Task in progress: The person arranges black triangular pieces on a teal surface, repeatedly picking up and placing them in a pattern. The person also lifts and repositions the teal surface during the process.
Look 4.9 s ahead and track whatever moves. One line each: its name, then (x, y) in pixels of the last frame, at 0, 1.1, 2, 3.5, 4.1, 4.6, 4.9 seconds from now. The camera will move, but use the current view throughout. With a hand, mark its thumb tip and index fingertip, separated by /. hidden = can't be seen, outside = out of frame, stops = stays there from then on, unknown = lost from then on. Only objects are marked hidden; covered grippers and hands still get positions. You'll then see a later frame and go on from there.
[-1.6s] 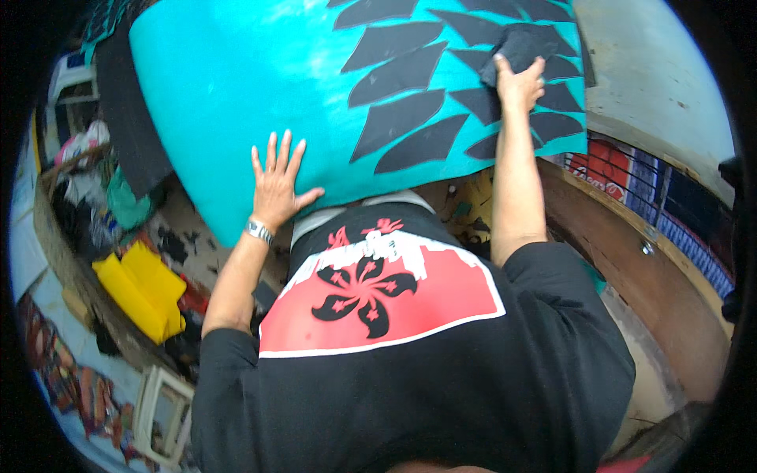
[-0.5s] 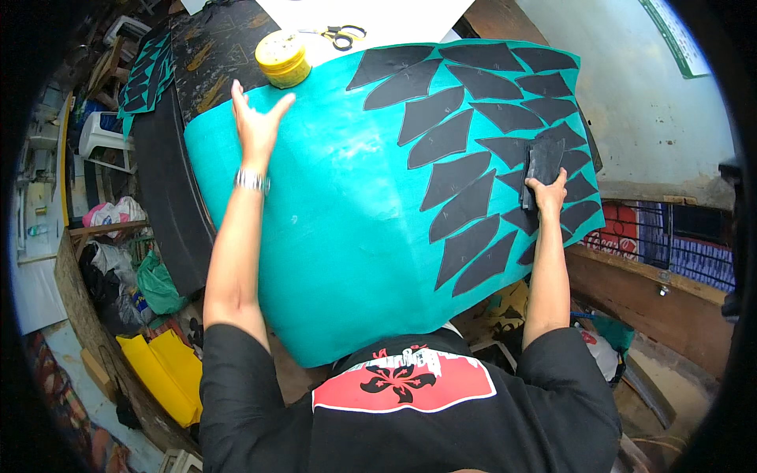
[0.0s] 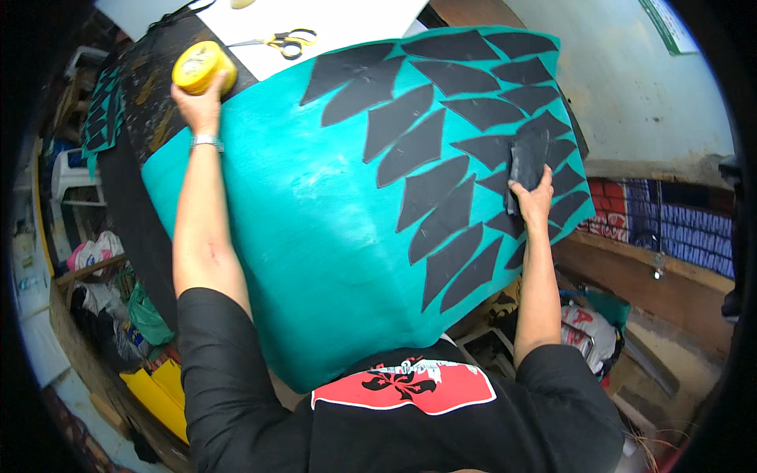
large teal sheet: (361, 189) (369, 195) (362, 214) (370, 269) (362, 233) (358, 210) (358, 210)
stack of black pieces: (528, 166) (532, 155) (510, 161) (474, 142) (474, 142) (474, 142) (464, 140)
left hand: (226, 72)/(182, 76) (349, 288)/(323, 244) (354, 294)/(331, 253) (276, 399)/(291, 385) (276, 401)/(280, 388) (283, 318)/(278, 288) (433, 219)/(442, 197)
right hand: (509, 182)/(548, 162) (517, 174)/(548, 166) (494, 166)/(531, 146) (462, 321)/(443, 315) (457, 316)/(455, 310) (459, 181)/(467, 165) (462, 158)/(472, 141)

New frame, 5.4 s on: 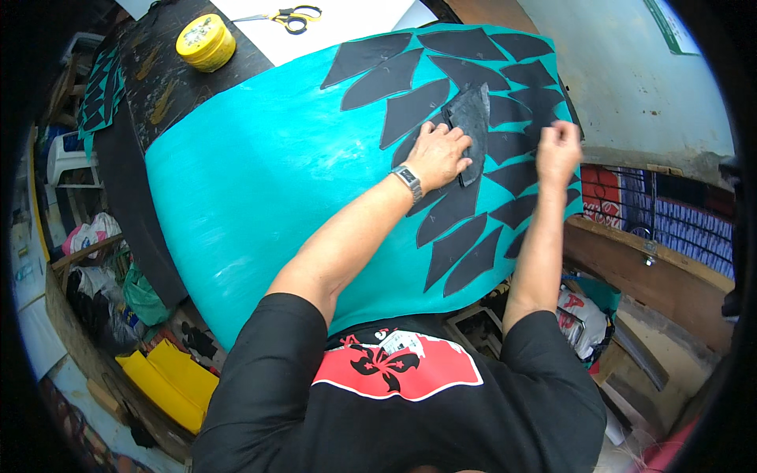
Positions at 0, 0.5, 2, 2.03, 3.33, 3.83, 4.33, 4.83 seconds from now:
black pointed piece: hidden (319, 104) (304, 84) (303, 85) (289, 81) stops
black pointed piece: hidden hidden hidden hidden hidden hidden (529, 128) (555, 82)
left hand: (467, 162)/(468, 146) (300, 95)/(305, 91) (299, 68)/(293, 69) (300, 68)/(294, 68) (253, 83)/(260, 68) (375, 110)/(369, 91) (486, 170)/(483, 155) (475, 181)/(479, 154)
right hand: (550, 127)/(551, 123) (352, 101)/(357, 87) (327, 85)/(332, 51) (320, 89)/(323, 52) (232, 165)/(232, 123) (458, 149)/(473, 123) (559, 143)/(581, 132) (585, 138)/(625, 115)

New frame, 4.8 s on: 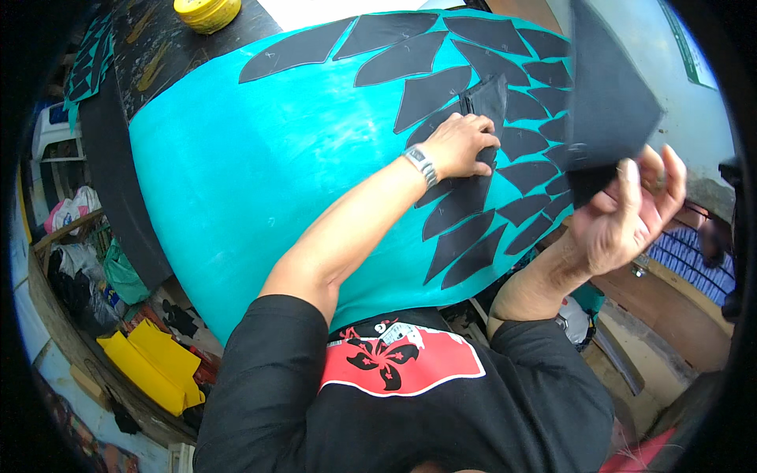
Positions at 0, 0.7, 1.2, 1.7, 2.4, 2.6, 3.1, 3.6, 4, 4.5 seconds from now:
black pointed piece: (606, 101) (296, 88) (304, 92) (305, 91) (309, 88) (328, 79) (299, 91) (301, 101) (317, 95) (336, 100)
left hand: (488, 176)/(494, 149) (271, 94)/(255, 79) (269, 102)/(252, 90) (272, 103)/(253, 90) (285, 105)/(277, 85) (302, 109)/(304, 96) (311, 112)/(261, 72) (307, 110)/(281, 81) (289, 115)/(288, 105) (315, 128)/(319, 117)
right hand: (626, 163)/(665, 150) (349, 78)/(351, 44) (347, 70)/(364, 33) (355, 67)/(385, 22) (354, 75)/(343, 35) (346, 70)/(331, 39) (342, 70)/(330, 43) (349, 96)/(327, 81) (353, 75)/(347, 43) (360, 69)/(352, 35)

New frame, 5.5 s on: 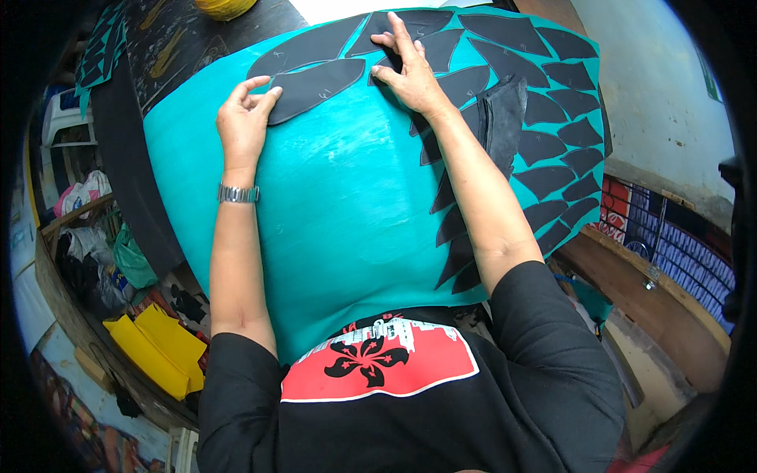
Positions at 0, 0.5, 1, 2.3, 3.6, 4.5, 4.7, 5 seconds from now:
black pointed piece: hidden hidden hidden hidden hidden (514, 142) (515, 143) (624, 131)
left hand: (279, 91)/(268, 80) (283, 95)/(268, 87) (271, 119)/(247, 88) (374, 98)/(359, 56) (489, 159)/(497, 112) (501, 170)/(502, 136) (506, 160)/(507, 129) (512, 155)/(507, 134)
right hand: (368, 71)/(389, 16) (327, 123)/(329, 71) (282, 152)/(300, 84) (478, 153)/(494, 130) (500, 145)/(520, 124) (521, 138)/(538, 120) (521, 139)/(538, 120) (628, 151)/(654, 161)

